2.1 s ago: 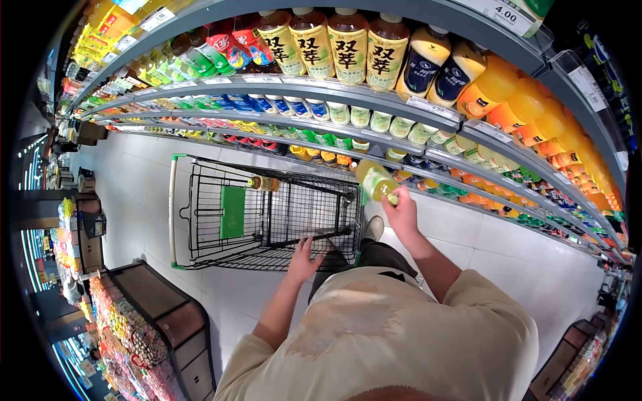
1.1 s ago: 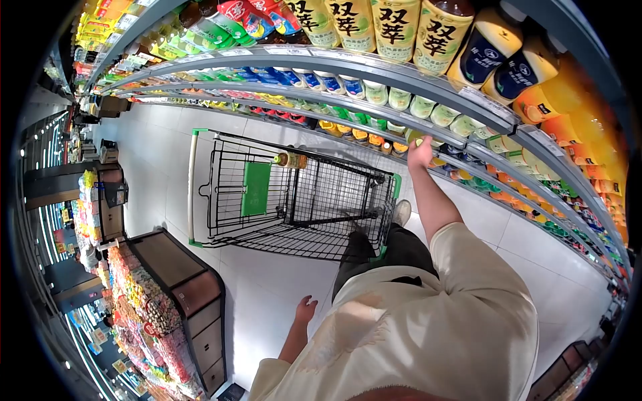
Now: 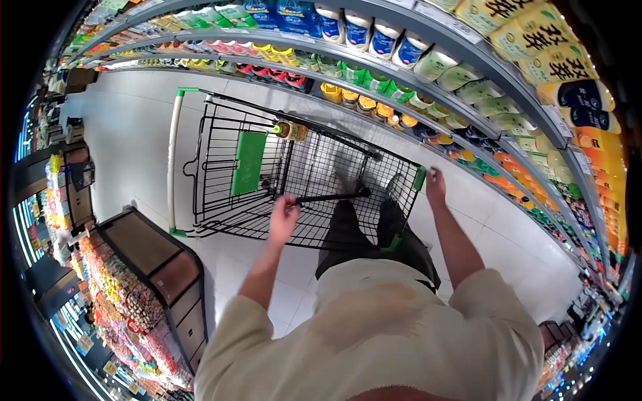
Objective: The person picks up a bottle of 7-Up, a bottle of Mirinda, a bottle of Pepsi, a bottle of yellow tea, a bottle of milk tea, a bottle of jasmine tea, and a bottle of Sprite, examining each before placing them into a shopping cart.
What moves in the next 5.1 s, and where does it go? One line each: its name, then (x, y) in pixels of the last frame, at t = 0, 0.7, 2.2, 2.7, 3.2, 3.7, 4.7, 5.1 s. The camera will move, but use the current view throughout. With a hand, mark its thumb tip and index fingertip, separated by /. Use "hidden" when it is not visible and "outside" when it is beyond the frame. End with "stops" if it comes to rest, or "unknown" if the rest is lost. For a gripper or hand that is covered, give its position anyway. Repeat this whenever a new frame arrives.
amber tea bottle with green cap: (290, 130) (283, 123) (344, 296) (227, 270) (174, 280) (135, 255) (78, 144) (82, 102)
black wire shopping cart with green trim: (299, 175) (296, 168) (281, 151) stops
left hand: (296, 208)/(294, 200) (281, 126)/(274, 120) (301, 310)/(299, 308) (261, 314)/(260, 312) (161, 284)/(169, 272) (120, 259)/(124, 248) (71, 154)/(71, 145) (77, 118)/(78, 115)
right hand: (425, 173)/(432, 167) (384, 221)/(389, 222) (359, 318)/(336, 306) (218, 290)/(217, 275) (163, 298)/(160, 280) (132, 205)/(135, 199) (67, 146)/(68, 141) (73, 103)/(75, 99)

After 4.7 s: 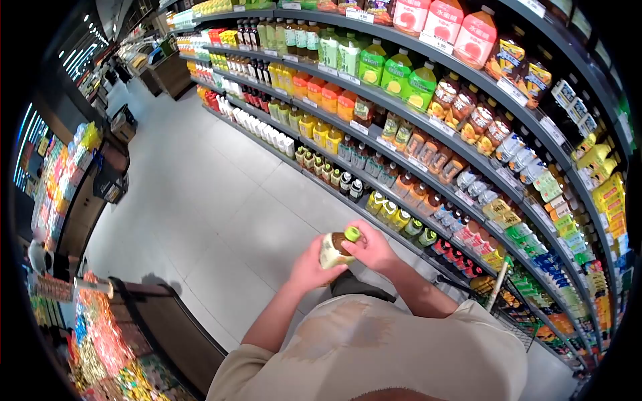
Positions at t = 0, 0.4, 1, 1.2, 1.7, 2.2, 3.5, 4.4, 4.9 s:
amber tea bottle with green cap: (338, 249) (340, 169) (373, 117) (371, 116) (373, 116) (371, 121) (377, 121) stops
black wire shopping cart with green trim: (507, 311) (507, 311) (507, 311) (507, 311) (507, 311) (507, 311) (507, 311) (502, 329) (488, 329)
left hand: (343, 265)/(326, 238) (294, 176)/(286, 167) (245, 203)/(246, 205) (246, 170)/(246, 175) (255, 163)/(256, 168) (256, 161)/(257, 165) (368, 220)/(365, 218) (492, 328)/(501, 325) (480, 340)/(494, 331)
right hand: (346, 243)/(347, 233) (346, 158)/(356, 158) (369, 113)/(377, 115) (365, 109)/(373, 110) (368, 105)/(375, 104) (377, 106)/(383, 106) (428, 334)/(431, 334) (481, 350)/(489, 351) (465, 353)/(468, 352)

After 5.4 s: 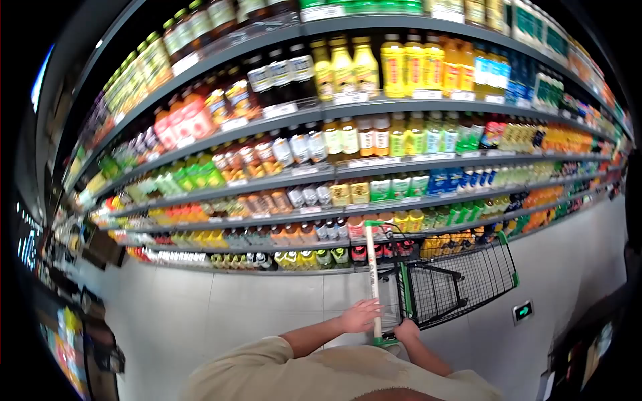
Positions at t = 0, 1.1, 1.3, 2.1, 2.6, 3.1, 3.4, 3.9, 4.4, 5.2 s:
black wire shopping cart with green trim: (446, 279) (446, 281) (440, 285) (434, 297) (436, 292) (429, 294) (428, 295) (434, 292) (449, 292) (428, 302)
left hand: (373, 324)/(379, 315) (272, 357)/(274, 358) (290, 351)/(291, 350) (370, 365)/(363, 353) (385, 364)/(378, 354) (452, 344)/(445, 335) (454, 337)/(447, 333) (466, 333)/(456, 328) (528, 309)/(516, 309) (519, 301)/(515, 304)
right hand: (396, 327)/(403, 325) (370, 331)/(383, 330) (368, 334)/(375, 333) (438, 389)/(438, 387) outside (493, 371)/(491, 369) (522, 352)/(519, 351) (537, 352)/(535, 353) (558, 335)/(555, 336) (568, 253)/(566, 254)

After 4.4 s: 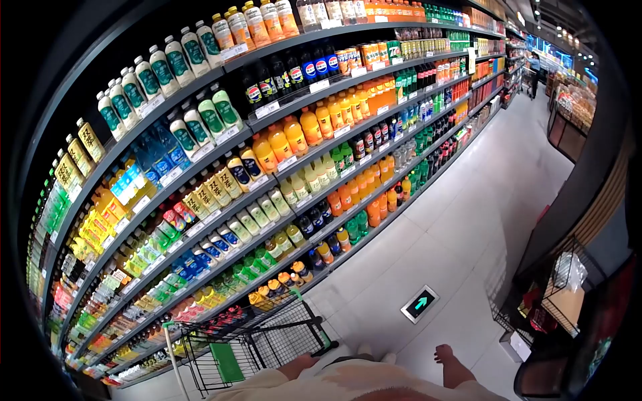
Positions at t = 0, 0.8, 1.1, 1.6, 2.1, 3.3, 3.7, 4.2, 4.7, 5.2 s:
light green milk tea bottle with white cap: (226, 108) (226, 108) (226, 108) (223, 106) (267, 107) (257, 200) (249, 224) (244, 231) (240, 238) (248, 235)
left hand: (321, 358)/(312, 358) (334, 339)/(335, 341) (339, 337)/(335, 337) (334, 332)/(331, 335) (338, 321)/(337, 330) (321, 364)/(321, 370) (328, 356)/(337, 357) (323, 349)/(334, 353) (319, 339)/(329, 343) (326, 326)/(335, 331)
right hand: (435, 349)/(435, 348) (394, 254)/(393, 254) (283, 176)/(275, 166) (220, 110)/(226, 104) (267, 113)/(261, 101) (261, 195)/(260, 212) (256, 223)/(252, 230) (251, 234)/(247, 235) (251, 242)/(245, 244) (260, 237)/(253, 239)

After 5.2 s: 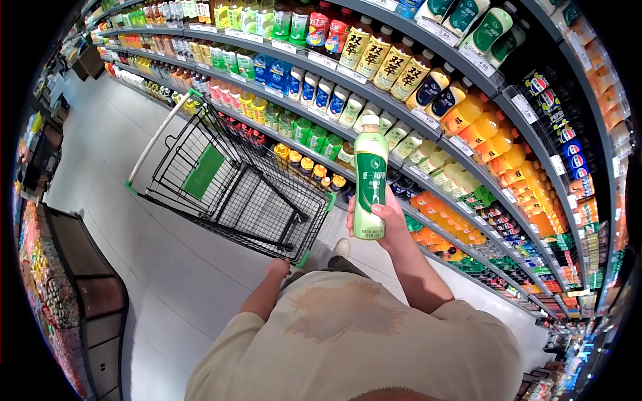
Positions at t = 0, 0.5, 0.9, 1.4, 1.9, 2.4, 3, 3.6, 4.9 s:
black wire shopping cart with green trim: (239, 188) (252, 198) (259, 201) (259, 202) (255, 205) (255, 205) (255, 205) (255, 205) (272, 205)
light green milk tea bottle with white cap: (370, 179) (379, 188) (380, 194) (362, 206) (317, 246) (243, 238) (238, 238) stops
left hand: (289, 259)/(288, 269) (284, 263)/(283, 269) (224, 240)/(222, 240) (253, 251)/(249, 251) (299, 231)/(298, 228) (240, 227)/(237, 227) (226, 224)/(227, 226) (254, 245)/(245, 239) (259, 260)/(255, 251)
right hand: (376, 208)/(364, 182) (389, 205)/(377, 186) (382, 206)/(373, 188) (357, 216)/(352, 197) (326, 251)/(322, 235) (350, 269)/(347, 263) (359, 252)/(356, 249) (359, 264)/(357, 260) (352, 272)/(350, 257)

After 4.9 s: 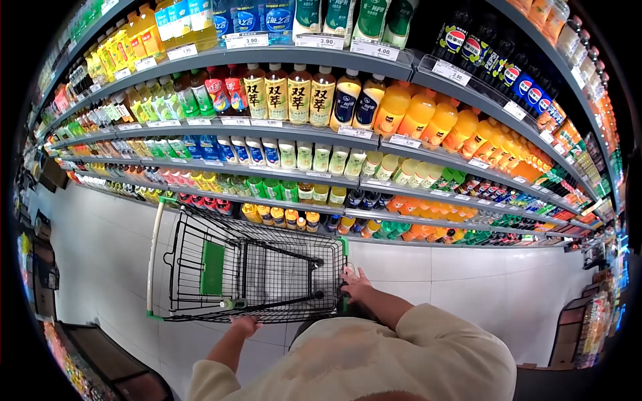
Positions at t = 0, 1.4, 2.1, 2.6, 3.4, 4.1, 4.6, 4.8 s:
black wire shopping cart with green trim: (256, 269) (272, 267) (273, 268) (273, 264) (270, 260) stops
left hand: (261, 323)/(256, 317) (282, 315)/(275, 309) (282, 311)/(274, 305) (282, 309)/(273, 303) (278, 303)/(270, 298) (277, 300)/(269, 295) (276, 297)/(268, 293) (275, 294)/(266, 291)
right hand: (351, 303)/(344, 290) (357, 277)/(360, 281) (355, 272)/(358, 275) (354, 267)/(357, 271) (350, 262)/(354, 264) (350, 258)/(353, 261) stops

